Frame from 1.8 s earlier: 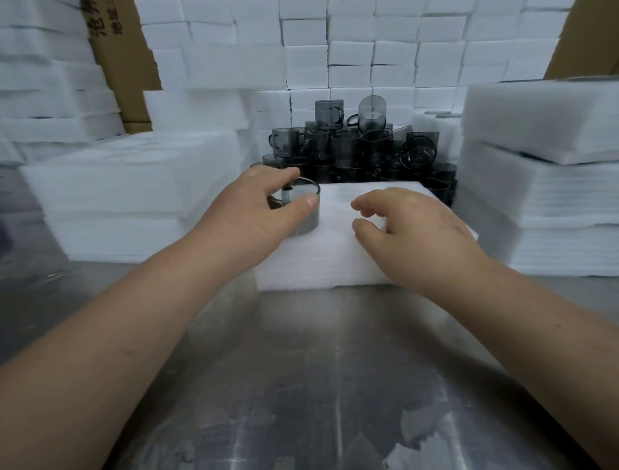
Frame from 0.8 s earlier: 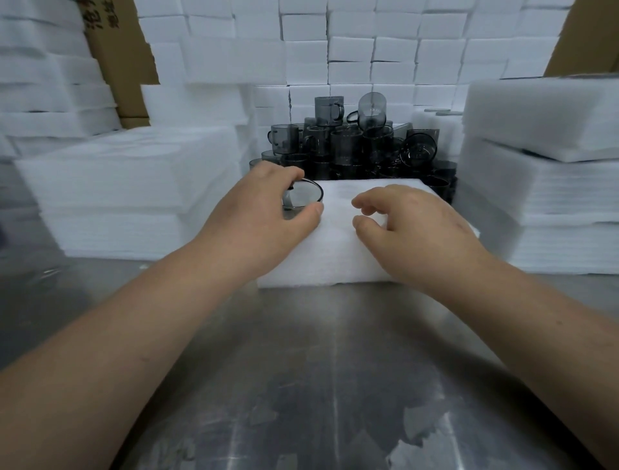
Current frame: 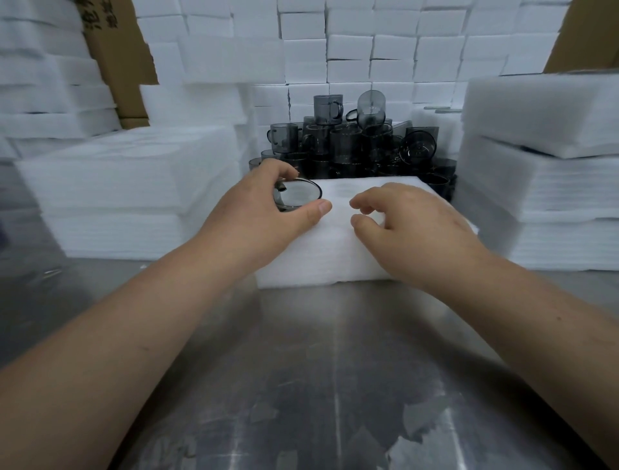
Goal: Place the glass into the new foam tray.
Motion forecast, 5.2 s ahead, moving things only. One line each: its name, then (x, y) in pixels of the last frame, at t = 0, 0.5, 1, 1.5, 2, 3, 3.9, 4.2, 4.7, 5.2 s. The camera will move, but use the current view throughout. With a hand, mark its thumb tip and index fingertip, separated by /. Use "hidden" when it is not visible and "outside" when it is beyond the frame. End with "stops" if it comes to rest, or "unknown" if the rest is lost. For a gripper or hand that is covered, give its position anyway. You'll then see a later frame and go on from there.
smoky gray glass mug: (298, 198) (298, 198) (299, 206) (307, 213) (308, 217) (305, 216) (314, 209) stops
smoky gray glass mug: (345, 143) (345, 143) (345, 143) (345, 143) (345, 143) (345, 143) hidden hidden (338, 115) (337, 160)
left hand: (331, 202)/(305, 174) (325, 198)/(298, 161) (327, 208)/(300, 180) (337, 224)/(313, 177) (344, 271)/(316, 217) (334, 269)/(323, 185) (350, 134)/(351, 115) unknown
right hand: (351, 206)/(341, 191) (349, 206)/(339, 193) (347, 206)/(337, 194) (347, 205)/(337, 195) (347, 205)/(335, 195) (313, 230)/(319, 196) (313, 238)/(316, 204) (310, 238)/(315, 200) (318, 222)/(330, 165) (328, 201)/(375, 91)

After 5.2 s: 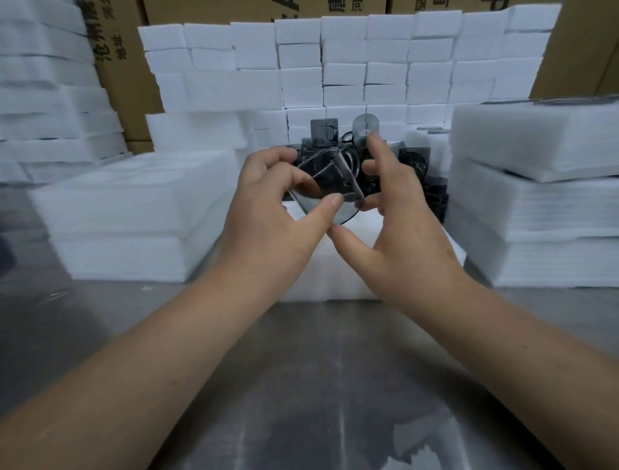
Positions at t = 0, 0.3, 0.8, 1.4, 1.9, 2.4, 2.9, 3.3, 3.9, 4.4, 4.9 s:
smoky gray glass mug: (328, 186) (330, 190) (347, 186) (374, 189) (392, 176) (407, 173) (383, 177) (375, 187) (349, 205) (347, 213) (348, 220)
left hand: (338, 193)/(322, 195) (346, 206)/(318, 172) (338, 214)/(325, 141) (350, 232)/(345, 154) (332, 213)/(324, 164) (333, 216)/(330, 184) (328, 206)/(324, 172) (309, 227)/(307, 221) (309, 224)/(306, 185) (313, 222)/(316, 175) (311, 222)/(314, 177)
right hand: (319, 225)/(360, 125) (319, 235)/(346, 136) (317, 229)/(365, 131) (339, 204)/(396, 127) (393, 152)/(378, 171) (443, 129)/(390, 179) (371, 174)/(385, 145) (357, 193)/(384, 147) (337, 212)/(354, 157) (330, 224)/(349, 164) (332, 233)/(345, 176)

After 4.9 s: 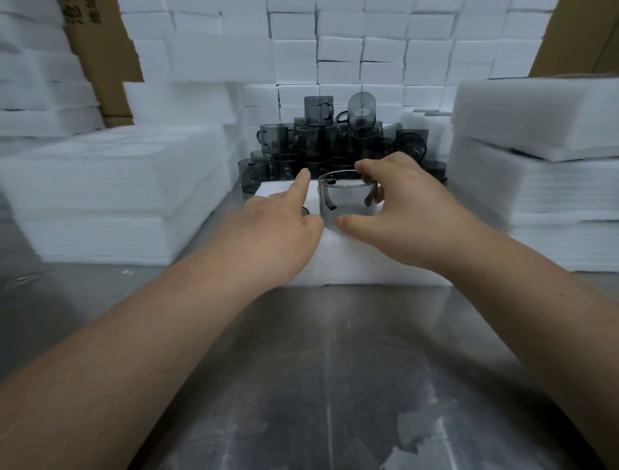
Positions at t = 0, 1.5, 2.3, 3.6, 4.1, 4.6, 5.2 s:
smoky gray glass mug: (347, 200) (348, 213) (335, 214) hidden hidden hidden (352, 217)
smoky gray glass mug: (410, 146) (410, 146) (410, 146) hidden hidden (406, 109) (343, 151)
left hand: (308, 202)/(311, 154) (306, 204)/(302, 158) (302, 209)/(300, 200) (430, 149)/(415, 154) unknown
right hand: (331, 213)/(345, 153) (323, 230)/(303, 184) (320, 279)/(304, 200) unknown

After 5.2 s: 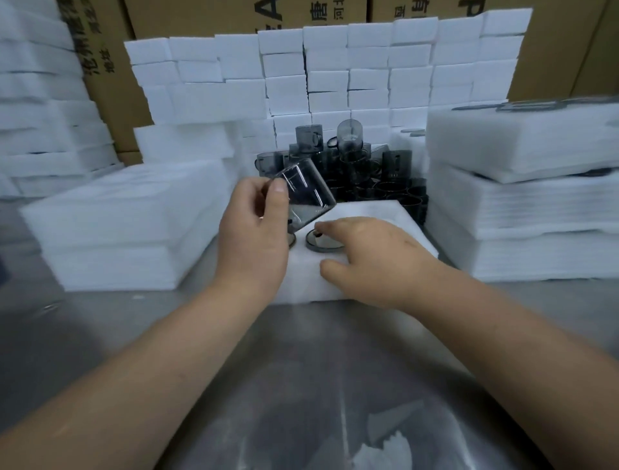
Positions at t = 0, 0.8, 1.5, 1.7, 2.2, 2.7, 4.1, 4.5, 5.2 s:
smoky gray glass mug: (305, 194) (305, 212) (317, 199) (320, 203) (322, 192) (314, 192) (364, 186) (386, 211) (382, 222)
left hand: (277, 174)/(285, 194) (300, 195)/(278, 188) (305, 214)/(295, 186) (316, 207)/(305, 187) (295, 194)/(299, 169) (283, 197)/(309, 182) (316, 220)/(327, 174) (350, 259)/(353, 225) (348, 260)/(353, 229)
right hand: (317, 258)/(305, 222) (311, 233)/(314, 154) (324, 197)/(324, 168) (328, 190)/(325, 184) (351, 174)/(324, 163) (344, 199)/(331, 146) (347, 174)/(372, 154) (378, 202)/(398, 191) (353, 198)/(374, 182)

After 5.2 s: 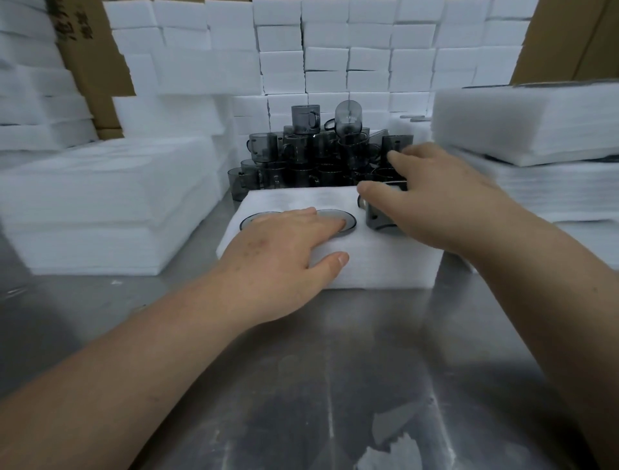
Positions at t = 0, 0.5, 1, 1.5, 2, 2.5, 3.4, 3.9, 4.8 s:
smoky gray glass mug: (387, 206) (384, 211) (382, 219) (378, 222) (373, 224) (368, 220) hidden hidden hidden
left hand: (350, 245)/(355, 213) (347, 250)/(357, 211) (347, 249)/(355, 210) (349, 250)/(356, 209) (348, 251)/(355, 210) (329, 255)/(345, 213) (346, 151)/(351, 131) (360, 152)/(353, 124) (353, 117)/(351, 117)
right hand: (358, 178)/(378, 163) (362, 176)/(346, 166) (358, 192)/(345, 178) (353, 215)/(343, 197) (330, 244)/(347, 200) (321, 234)/(362, 236) (303, 246)/(317, 208) (303, 252)/(323, 195) (303, 252)/(323, 196)

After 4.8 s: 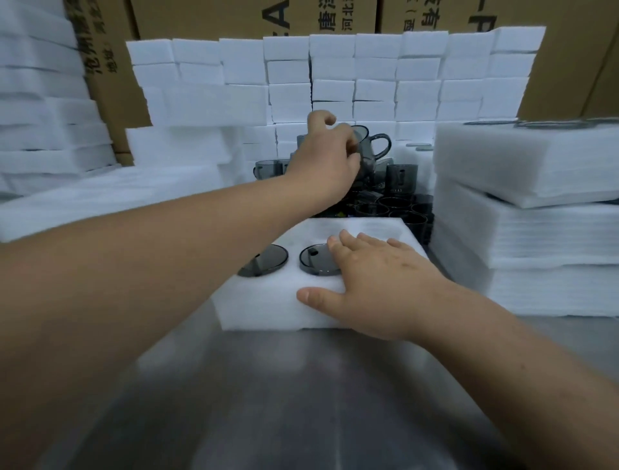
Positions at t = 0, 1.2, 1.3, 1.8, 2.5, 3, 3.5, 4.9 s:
smoky gray glass mug: (354, 150) (271, 215) (270, 213) (289, 210) (309, 209) (310, 212) (301, 216) (346, 207)
left hand: (354, 151)/(352, 150) (288, 216)/(273, 212) (287, 214)/(268, 205) (279, 233)/(256, 188) (289, 245)/(280, 161) (313, 248)/(276, 161) (312, 247)/(275, 165) (332, 257)/(282, 159)
right hand: (296, 290)/(322, 229) (292, 267)/(287, 198) (289, 278)/(285, 197) (291, 274)/(310, 172) (298, 263)/(328, 169) (302, 256)/(316, 182) (338, 219)/(335, 171) (350, 183)/(344, 201)

